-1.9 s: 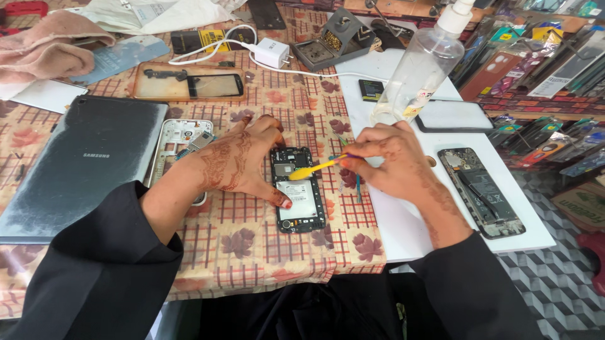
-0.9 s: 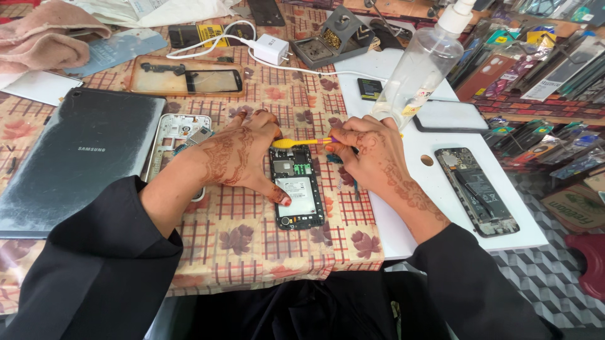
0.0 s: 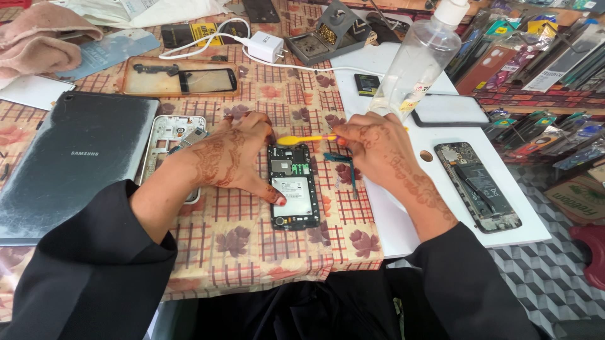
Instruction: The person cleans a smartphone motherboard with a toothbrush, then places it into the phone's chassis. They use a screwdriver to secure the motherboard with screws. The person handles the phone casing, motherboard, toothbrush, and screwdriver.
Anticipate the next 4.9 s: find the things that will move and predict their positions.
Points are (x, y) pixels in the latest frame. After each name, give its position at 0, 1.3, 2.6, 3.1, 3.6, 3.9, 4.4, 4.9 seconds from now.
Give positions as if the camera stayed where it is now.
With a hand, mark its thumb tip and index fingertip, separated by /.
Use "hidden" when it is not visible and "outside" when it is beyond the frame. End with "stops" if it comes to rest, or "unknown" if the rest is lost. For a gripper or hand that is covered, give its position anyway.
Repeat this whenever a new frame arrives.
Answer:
yellow and purple toothbrush: (333, 137) (329, 137) (329, 142) (322, 152) (339, 150) (322, 154) (338, 153) (338, 152)
right hand: (353, 143)/(335, 134) (340, 144)/(334, 131) (341, 150)/(339, 139) (330, 160)/(327, 146) (351, 156)/(348, 143) (331, 164)/(331, 152) (349, 162)/(346, 149) (344, 161)/(341, 147)

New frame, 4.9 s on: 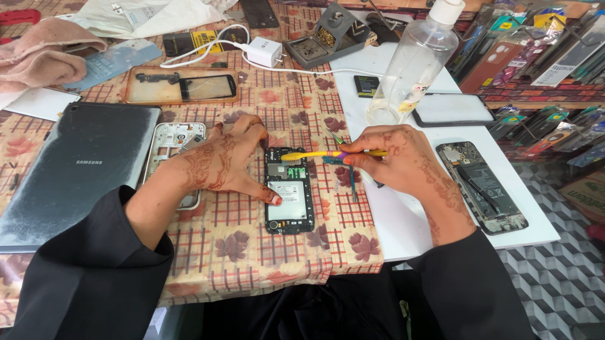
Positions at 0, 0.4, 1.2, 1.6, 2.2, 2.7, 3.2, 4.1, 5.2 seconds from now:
yellow and purple toothbrush: (339, 154) (318, 158) (336, 166) (318, 166) (347, 163) (358, 164) (360, 148) (359, 149) (354, 158)
right hand: (346, 163)/(342, 149) (328, 168)/(324, 155) (349, 174)/(342, 159) (331, 175)/(324, 159) (358, 171)/(352, 158) (370, 170)/(365, 158) (371, 157)/(366, 144) (369, 158)/(366, 144) (365, 165)/(366, 154)

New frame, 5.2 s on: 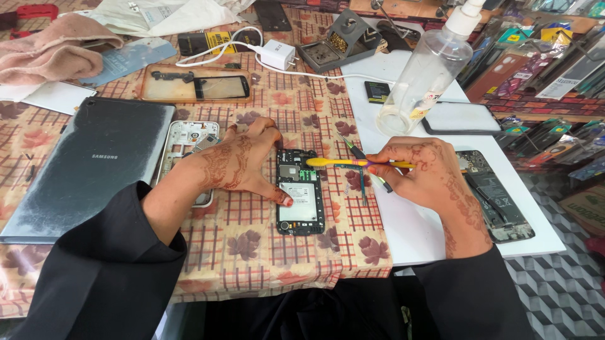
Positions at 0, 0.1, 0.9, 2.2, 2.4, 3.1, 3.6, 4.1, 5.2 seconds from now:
yellow and purple toothbrush: (362, 162) (361, 163) (358, 151) (321, 165) (332, 178) (346, 168) (360, 175) (382, 122) (374, 140)
teal motherboard with metal shields: (205, 144) (205, 144) (205, 144) (205, 144) (205, 144) (205, 144) (205, 144) hidden (208, 158)
left hand: (282, 207)/(274, 143) (282, 208)/(274, 142) (281, 207)/(273, 143) (283, 206)/(281, 137) (283, 205)/(283, 144) (284, 205)/(282, 144) (282, 205)/(279, 145) (279, 174)/(274, 133) (223, 152)/(207, 128)
right hand: (372, 170)/(374, 159) (369, 169)/(372, 159) (365, 159)/(364, 147) (335, 177)/(325, 162) (340, 185)/(337, 171) (356, 175)/(354, 162) (372, 182)/(369, 171) (394, 138)/(391, 120) (386, 148)/(386, 141)

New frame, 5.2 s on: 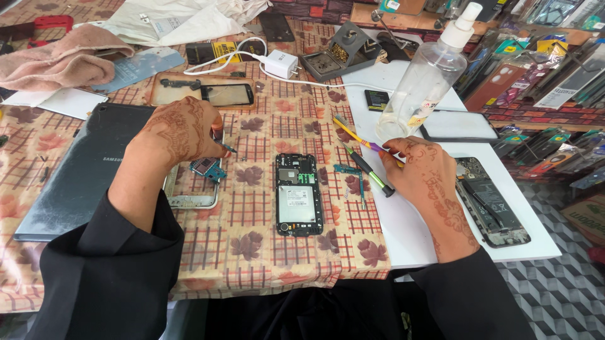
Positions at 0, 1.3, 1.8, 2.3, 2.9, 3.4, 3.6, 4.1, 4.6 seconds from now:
teal motherboard with metal shields: (212, 162) (274, 197) (293, 166) (291, 168) (290, 171) stops
left hand: (227, 157)/(211, 134) (283, 185)/(301, 179) (280, 156)/(288, 142) (280, 163)/(280, 149) (277, 167)/(278, 151) (281, 155)/(280, 142) (271, 153)/(290, 151) (256, 151)/(284, 155) (260, 164)/(278, 163)
right hand: (386, 154)/(386, 147) (312, 210)/(284, 200) (335, 192)/(304, 169) (322, 189)/(303, 173) (325, 194)/(305, 179) (356, 168)/(329, 154) (344, 168)/(332, 152) (373, 144)/(370, 133) (341, 177)/(341, 164)

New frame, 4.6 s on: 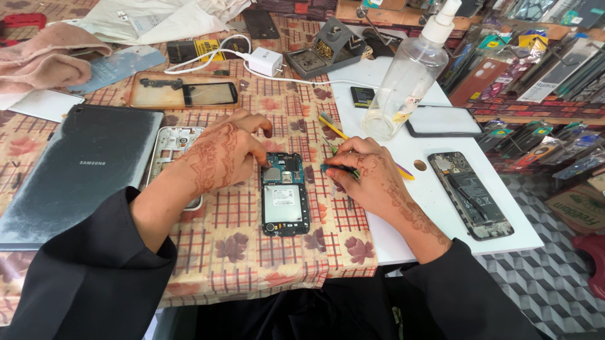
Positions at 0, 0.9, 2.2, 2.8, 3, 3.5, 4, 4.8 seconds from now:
black phone chassis with silver battery bay: (285, 194) (288, 177) stops
teal motherboard with metal shields: (283, 170) (282, 155) (289, 150) (289, 151) (288, 151) (289, 151) (282, 155) (282, 155)
small teal L-shaped circuit board: (336, 169) (297, 204) stops
left hand: (247, 163)/(265, 162) (278, 177)/(277, 147) (278, 220)/(288, 200) (279, 217)/(291, 198) (279, 219)/(291, 199) (284, 213)/(293, 197) (250, 150)/(256, 142) (212, 136)/(192, 121)
right hand: (329, 175)/(329, 162) (317, 212)/(299, 207) (333, 184)/(312, 149) (331, 186)/(307, 152) (331, 186)/(307, 153) (323, 187)/(305, 159) (325, 171)/(322, 142) (347, 158)/(345, 131)

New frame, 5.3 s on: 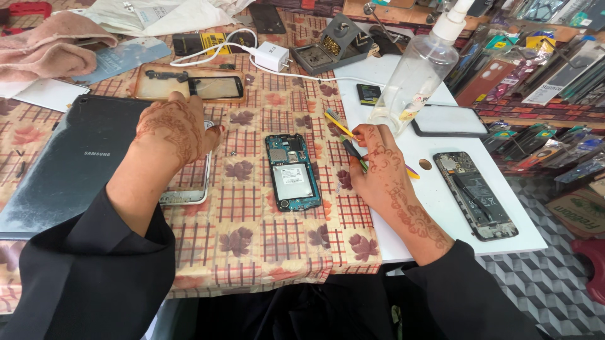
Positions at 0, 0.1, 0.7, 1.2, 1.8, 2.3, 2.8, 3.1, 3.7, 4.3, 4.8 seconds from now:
white phone casing frame: (185, 164) (183, 163) (157, 155) (250, 153) (287, 153) (291, 169) (292, 174) stops
left hand: (225, 129)/(189, 107) (221, 130)/(194, 114) (168, 78)/(152, 80) (245, 104)/(251, 89) (268, 109)/(264, 101) (277, 135)/(266, 120) (277, 136)/(270, 125) (290, 154)/(274, 131) (287, 160)/(269, 130) (291, 176)/(273, 133) (292, 180)/(281, 125)
right hand: (354, 160)/(355, 131) (348, 159)/(351, 132) (320, 200)/(314, 194) (320, 213)/(313, 197) (309, 205)/(300, 181) (313, 217)/(304, 200) (312, 220)/(303, 205) (317, 218)/(303, 205) (317, 213)/(305, 146) (314, 221)/(304, 143) (309, 212)/(324, 124)

